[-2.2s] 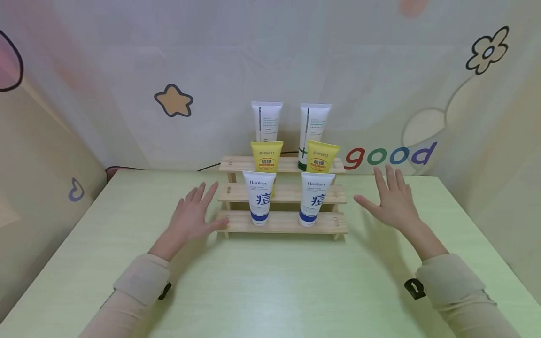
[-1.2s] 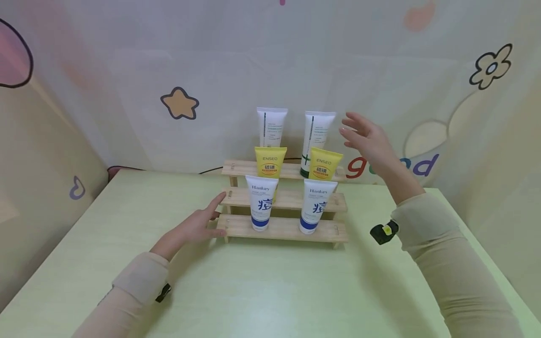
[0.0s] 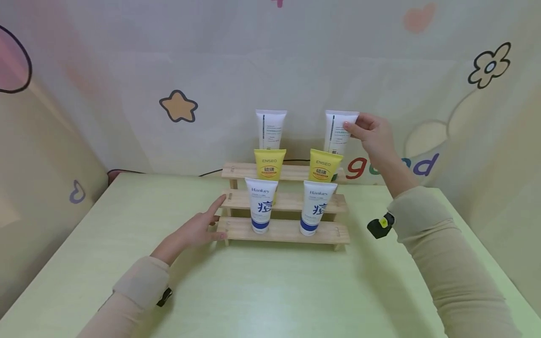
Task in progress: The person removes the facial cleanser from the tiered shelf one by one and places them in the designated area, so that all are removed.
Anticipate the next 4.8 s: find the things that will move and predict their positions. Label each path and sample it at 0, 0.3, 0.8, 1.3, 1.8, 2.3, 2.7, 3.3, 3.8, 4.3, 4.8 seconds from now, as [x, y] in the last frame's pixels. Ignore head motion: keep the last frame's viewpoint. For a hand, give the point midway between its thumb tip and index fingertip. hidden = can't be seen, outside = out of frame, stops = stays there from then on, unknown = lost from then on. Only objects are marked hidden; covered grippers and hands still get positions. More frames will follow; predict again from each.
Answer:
white cleanser tube with green cap: [337, 145] [362, 153] [377, 179] [374, 202] [373, 213] [374, 218] stops
right hand: [341, 124] [367, 129] [379, 152] [373, 172] [371, 188] [377, 188] [387, 179] [368, 158] [330, 131] [295, 123] [274, 133]

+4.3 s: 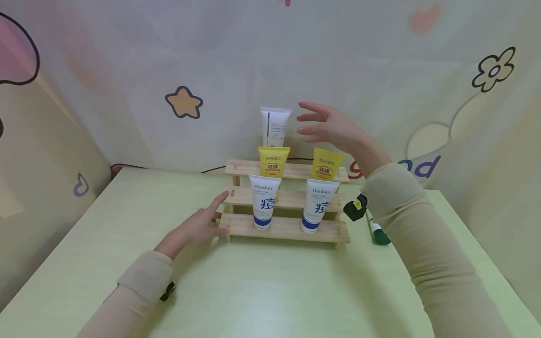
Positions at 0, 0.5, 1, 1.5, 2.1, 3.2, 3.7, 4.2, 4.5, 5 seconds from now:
white cleanser tube with green cap: [274, 138] [274, 138] [277, 133] [312, 124] [361, 134] [412, 193] [410, 208] [408, 221] stops
right hand: [299, 121] [278, 131] [279, 126] [314, 115] [359, 123] [407, 173] unknown

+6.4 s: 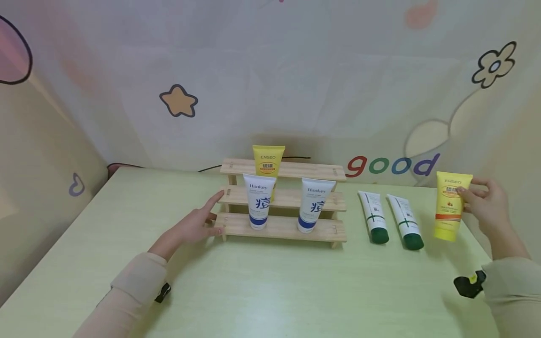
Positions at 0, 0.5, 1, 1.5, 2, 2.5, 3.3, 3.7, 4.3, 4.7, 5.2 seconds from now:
yellow cleanser tube: [450, 206] [444, 217] [438, 230] stops
yellow cleanser tube: [268, 170] [268, 170] [268, 170] [268, 170] [268, 170] [268, 170] [267, 171] [272, 168] [318, 149] [365, 163] [390, 227]

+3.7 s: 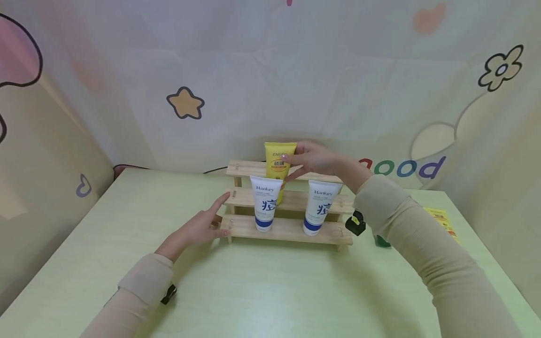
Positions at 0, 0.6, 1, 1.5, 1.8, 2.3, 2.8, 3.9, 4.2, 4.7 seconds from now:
yellow cleanser tube: [277, 170] [324, 152] [371, 165] [397, 230] [396, 256] [391, 276] [389, 280] [396, 285] stops
white and blue cleanser tube: [320, 207] [320, 207] [320, 207] [320, 207] [320, 207] [320, 207] [320, 207] [319, 207] [321, 208] [358, 222]
right hand: [280, 160] [324, 142] [369, 153] [392, 203] [388, 224] [382, 242] [386, 245] [316, 204] [317, 205] [352, 216]

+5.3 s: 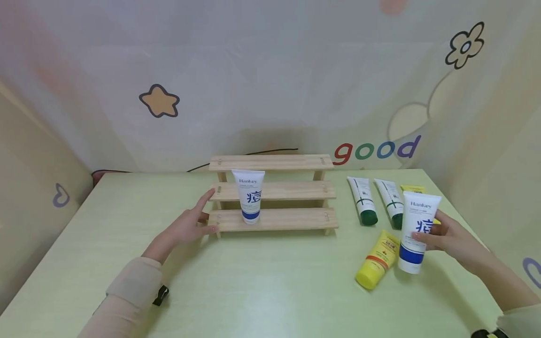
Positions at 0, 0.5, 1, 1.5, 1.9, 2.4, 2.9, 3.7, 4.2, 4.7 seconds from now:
white and blue cleanser tube: [416, 232] [434, 264] [421, 265] [411, 261] stops
white and blue cleanser tube: [249, 196] [249, 196] [249, 196] [249, 196] [249, 196] [249, 196] [249, 196] [258, 197] [295, 190] hidden
right hand: [405, 218] [426, 244] [411, 245] [407, 240] [404, 207] [336, 179] [266, 185] [259, 196] [294, 189] unknown

